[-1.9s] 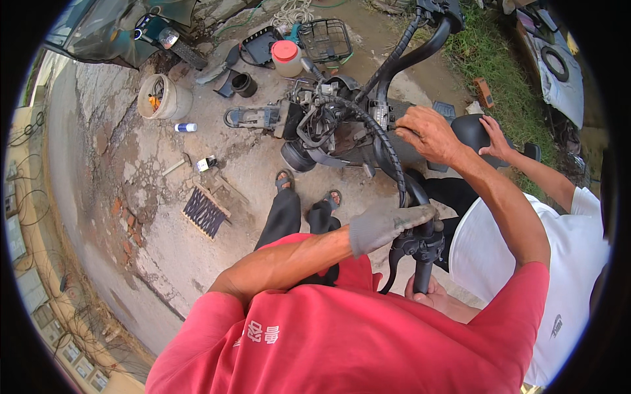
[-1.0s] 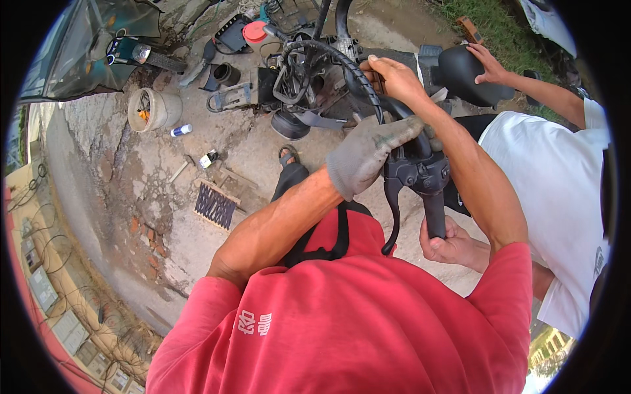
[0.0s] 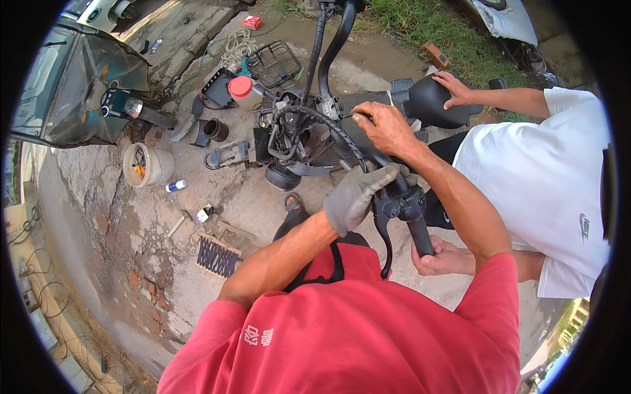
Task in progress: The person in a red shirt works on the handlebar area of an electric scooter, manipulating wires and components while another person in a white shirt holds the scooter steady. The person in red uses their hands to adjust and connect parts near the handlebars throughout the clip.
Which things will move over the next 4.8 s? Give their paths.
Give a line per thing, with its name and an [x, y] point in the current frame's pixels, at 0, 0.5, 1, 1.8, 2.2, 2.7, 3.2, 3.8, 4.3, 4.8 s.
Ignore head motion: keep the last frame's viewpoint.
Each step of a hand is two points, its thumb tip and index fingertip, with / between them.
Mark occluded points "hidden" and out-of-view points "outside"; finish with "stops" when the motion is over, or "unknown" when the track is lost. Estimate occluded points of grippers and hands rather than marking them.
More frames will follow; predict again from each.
metal hex key: [351, 116] [341, 114] [345, 114] [340, 116] [339, 116] [331, 117] hidden hidden hidden hidden
right hand: [357, 117]/[357, 111] [351, 118]/[347, 110] [345, 119]/[358, 111] [340, 110]/[346, 131] [340, 110]/[343, 128] [337, 117]/[338, 117] [332, 122]/[335, 116] [328, 124]/[334, 114] [322, 119]/[337, 124] [324, 117]/[337, 133]

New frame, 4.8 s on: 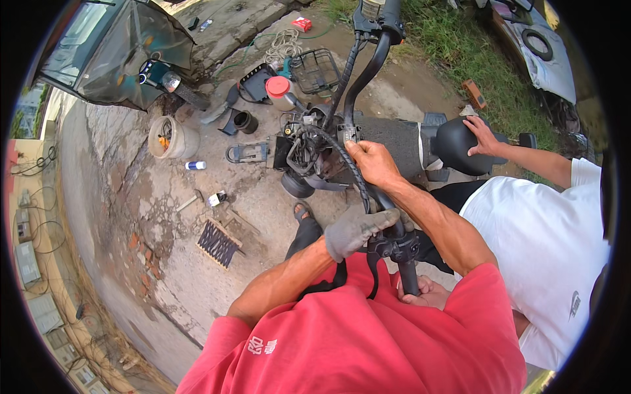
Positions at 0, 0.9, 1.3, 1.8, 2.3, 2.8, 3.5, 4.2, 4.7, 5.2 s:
metal hex key: hidden [353, 127] [347, 127] [347, 126] [345, 127] [347, 126] [335, 147] hidden hidden hidden
left hand: [393, 217]/[400, 220] [393, 220]/[405, 220] [392, 223]/[403, 222] [397, 221]/[404, 224] [398, 221]/[406, 224] [398, 221]/[404, 224] [402, 218]/[411, 221] [364, 204]/[367, 206] [344, 108]/[338, 102] [329, 107]/[327, 110]
right hand: [347, 143]/[356, 160] [353, 125]/[356, 126] [353, 128]/[353, 120] [355, 131]/[354, 123] [354, 129]/[353, 122] [349, 126]/[352, 121] [336, 147]/[338, 160] [343, 151]/[338, 137] [338, 147]/[336, 132] [336, 144]/[337, 133]

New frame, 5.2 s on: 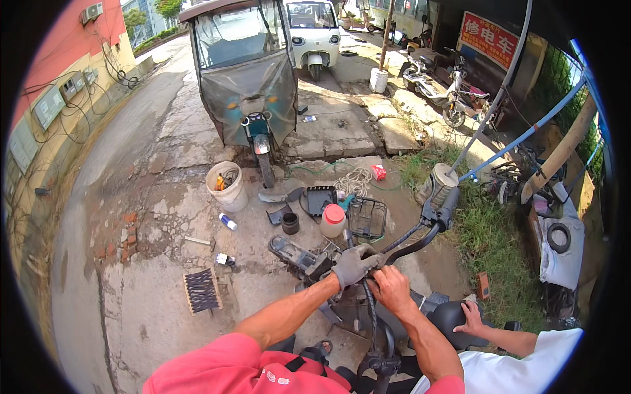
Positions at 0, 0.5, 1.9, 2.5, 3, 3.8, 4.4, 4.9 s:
metal hex key: hidden hidden [393, 268] [390, 282] [388, 276] [385, 275] stops
left hand: [379, 257]/[375, 257] [372, 268]/[368, 264] [365, 262]/[363, 263] [365, 263]/[362, 263] [334, 253]/[338, 252] [302, 300]/[305, 303] [308, 313]/[311, 316] [313, 317]/[317, 320]
right hand: [369, 283]/[374, 276] [365, 282]/[374, 278] [393, 271]/[394, 268] [394, 288]/[390, 280] [393, 281]/[389, 272] [396, 277]/[390, 272] [390, 282]/[391, 277] [385, 282]/[389, 286]

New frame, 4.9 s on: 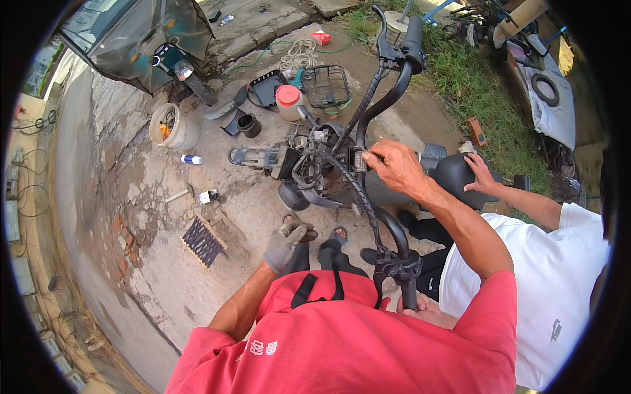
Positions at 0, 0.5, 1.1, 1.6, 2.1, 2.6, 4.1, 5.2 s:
metal hex key: [363, 151] [354, 160] [362, 150] [361, 148] [359, 145] [361, 149] [369, 143] [368, 148]
left hand: [302, 226]/[309, 226] [328, 216]/[332, 215] [333, 204]/[337, 200] [354, 167]/[354, 169] stops
right hand: [367, 157]/[374, 159] [356, 145]/[353, 160] [369, 154]/[375, 154] [369, 153]/[373, 148] [371, 149]/[375, 143] [357, 154]/[361, 163] [373, 145]/[371, 134] [377, 131]/[379, 156]

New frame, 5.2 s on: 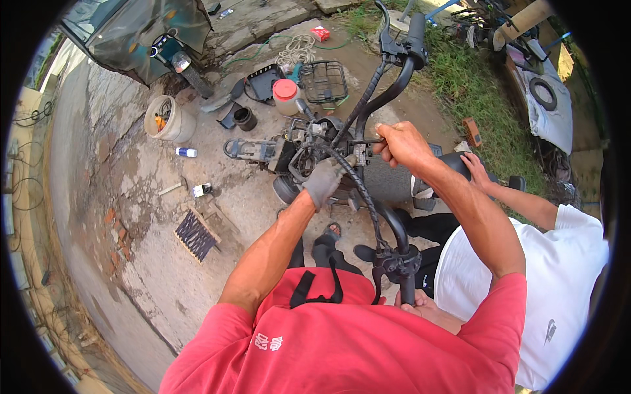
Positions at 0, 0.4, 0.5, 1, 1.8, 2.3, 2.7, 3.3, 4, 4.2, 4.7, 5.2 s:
metal hex key: [369, 142] [382, 142] [379, 145] [367, 141] [364, 142] [364, 145] [363, 143] [381, 133] [369, 142] [364, 140] stops
left hand: [353, 158]/[354, 166] [351, 160]/[354, 165] [353, 159]/[354, 165] [353, 157]/[354, 166] [353, 157]/[355, 165] [354, 160]/[354, 167] [350, 163]/[355, 161] [350, 164]/[356, 161] [351, 163]/[353, 163] [351, 161]/[353, 165] [350, 159]/[355, 164] [374, 181]/[373, 190]
right hand: [378, 126]/[379, 151] [378, 147]/[394, 132] [384, 151]/[396, 133] [378, 139]/[394, 159] [373, 142]/[372, 139] [389, 155]/[371, 147] [384, 149]/[374, 143] [383, 142]/[379, 131] [372, 145]/[369, 138] [371, 144]/[368, 136] [366, 147]/[366, 141] [360, 141]/[361, 145]

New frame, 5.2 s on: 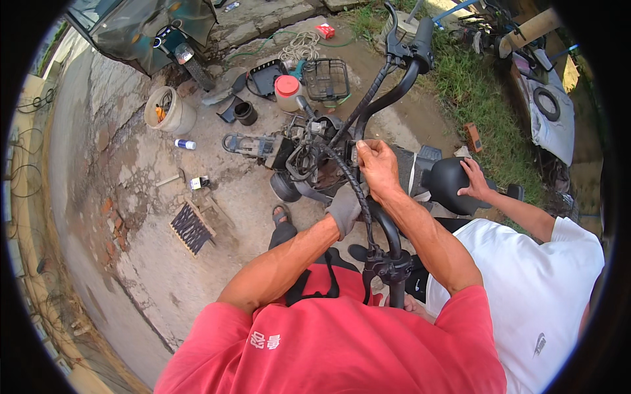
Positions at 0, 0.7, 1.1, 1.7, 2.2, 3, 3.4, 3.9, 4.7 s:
left hand: [370, 183]/[369, 192] [369, 180]/[371, 181] [369, 178]/[370, 183] [367, 181]/[365, 188] [369, 178]/[371, 177] [368, 181]/[366, 187] [369, 182]/[368, 181] [369, 180]/[370, 180] [288, 171]/[303, 173]
right hand: [357, 141]/[359, 146] [360, 143]/[364, 146] [356, 143]/[361, 140] [358, 145]/[363, 145] [358, 142]/[356, 158] [362, 145]/[365, 147] [360, 143]/[363, 140] [354, 146]/[358, 144] [355, 137]/[356, 151]

